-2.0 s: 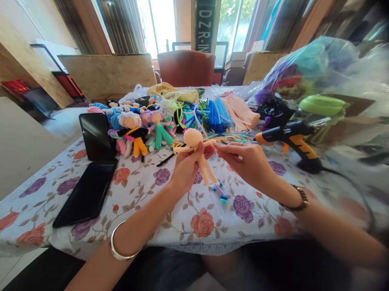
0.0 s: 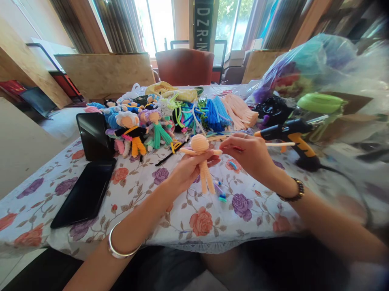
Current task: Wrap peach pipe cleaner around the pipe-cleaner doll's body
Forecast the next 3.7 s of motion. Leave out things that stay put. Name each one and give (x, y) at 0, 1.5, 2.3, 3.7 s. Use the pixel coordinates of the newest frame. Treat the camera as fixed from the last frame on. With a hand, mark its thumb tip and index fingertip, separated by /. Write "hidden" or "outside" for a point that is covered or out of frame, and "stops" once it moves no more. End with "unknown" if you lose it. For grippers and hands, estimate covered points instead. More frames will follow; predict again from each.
peach pipe-cleaner doll: (201, 158) (193, 153) (195, 155) (201, 158)
peach pipe cleaner: (258, 145) (217, 148) (215, 142) (250, 137)
left hand: (215, 150)/(214, 152) (205, 143)/(210, 145) (205, 145)/(205, 147) (218, 153)/(214, 156)
right hand: (221, 146)/(220, 151) (215, 154)/(214, 155) (214, 150)/(220, 146) (222, 152)/(219, 156)

